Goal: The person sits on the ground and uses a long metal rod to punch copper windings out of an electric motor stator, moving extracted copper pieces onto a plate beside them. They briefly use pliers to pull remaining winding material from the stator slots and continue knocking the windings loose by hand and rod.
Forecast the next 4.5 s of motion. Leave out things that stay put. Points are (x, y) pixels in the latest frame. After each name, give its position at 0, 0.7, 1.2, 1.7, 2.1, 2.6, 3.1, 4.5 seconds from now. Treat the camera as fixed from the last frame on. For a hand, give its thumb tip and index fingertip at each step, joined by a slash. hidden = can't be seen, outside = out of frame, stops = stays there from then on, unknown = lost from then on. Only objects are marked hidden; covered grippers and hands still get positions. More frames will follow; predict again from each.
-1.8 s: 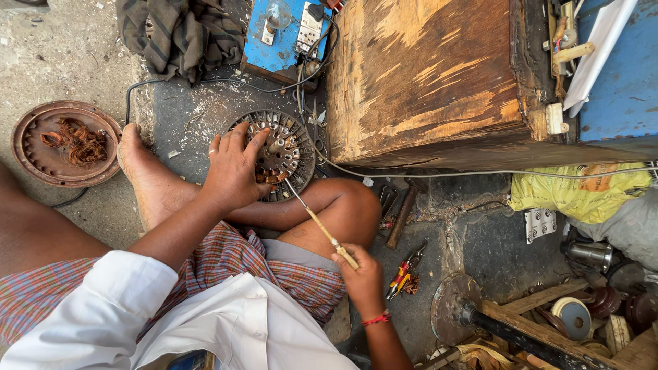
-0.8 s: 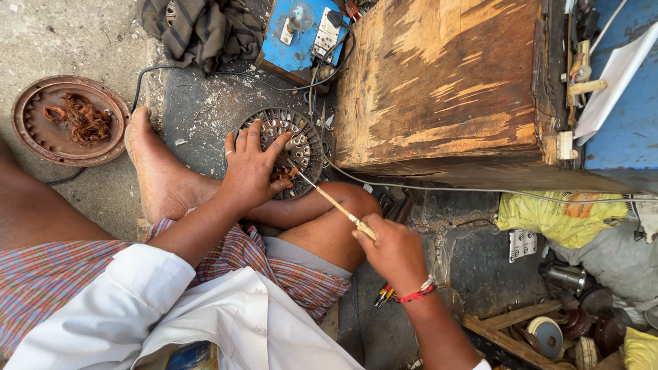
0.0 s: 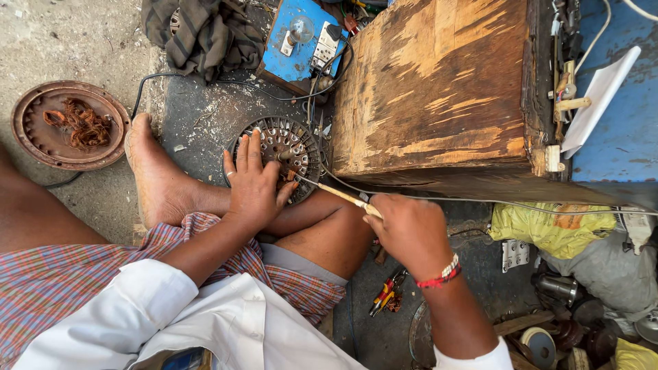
long metal rod tool with a pale yellow handle: (339, 194) (342, 208) (342, 215) (344, 217) (350, 210) (363, 212) (364, 210) (336, 228)
small clump of copper winding: (288, 176) (281, 174) (278, 173) (269, 163) (42, 126) (24, 114) (39, 118) hidden
left hand: (291, 188)/(273, 173) (283, 180)/(278, 178) (280, 177)/(277, 174) (257, 169)/(256, 165) (47, 116)/(54, 119) (41, 107)/(39, 117) (51, 112)/(41, 121) (261, 208)/(263, 133)
right hand: (363, 218)/(379, 212) (370, 238)/(378, 224) (367, 244)/(375, 231) (367, 244)/(375, 230) (370, 239)/(378, 227) (383, 244)/(388, 237) (383, 242)/(388, 236) (356, 259)/(363, 249)

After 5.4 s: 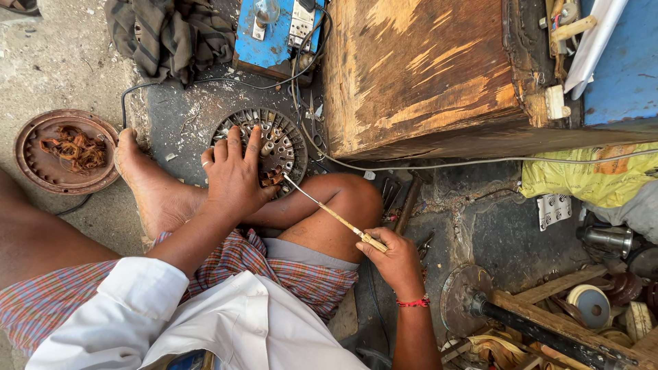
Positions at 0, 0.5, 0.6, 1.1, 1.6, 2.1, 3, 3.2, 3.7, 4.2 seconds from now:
long metal rod tool with a pale yellow handle: (336, 216) (338, 205) (342, 201) (351, 199) (345, 193) (353, 194) (349, 200) (353, 201) (367, 195) (362, 193)
small clump of copper winding: (275, 179) (275, 179) (275, 179) (275, 179) (275, 179) (276, 175) (255, 164) (176, 150) (43, 140) hidden
left hand: (275, 190)/(255, 124) (267, 192)/(252, 125) (268, 193)/(253, 125) (271, 193)/(254, 126) (271, 191)/(255, 126) (280, 194)/(264, 178) (255, 163)/(248, 167) (182, 143)/(179, 157) (56, 128)/(65, 140) (46, 133)/(48, 153)
right hand: (359, 243)/(365, 233) (364, 232)/(370, 224) (371, 224)/(376, 216) (380, 224)/(384, 215) (374, 216)/(378, 207) (382, 219)/(386, 209) (375, 228)/(379, 218) (378, 228)/(381, 219) (389, 222)/(391, 213) (383, 220)/(388, 212)

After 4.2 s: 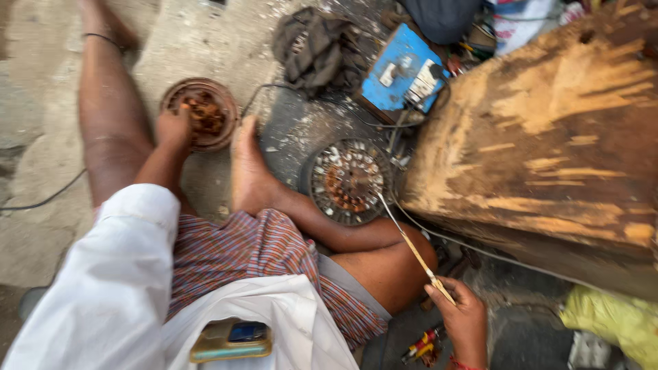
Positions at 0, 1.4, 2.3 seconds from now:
long metal rod tool with a pale yellow handle: (415, 252) (407, 246) (380, 245)
left hand: (190, 94)/(181, 108) (338, 216)/(352, 157) (336, 218)/(345, 156)
right hand: (427, 286)/(433, 280) (430, 277)/(435, 271) (392, 278)/(402, 271)

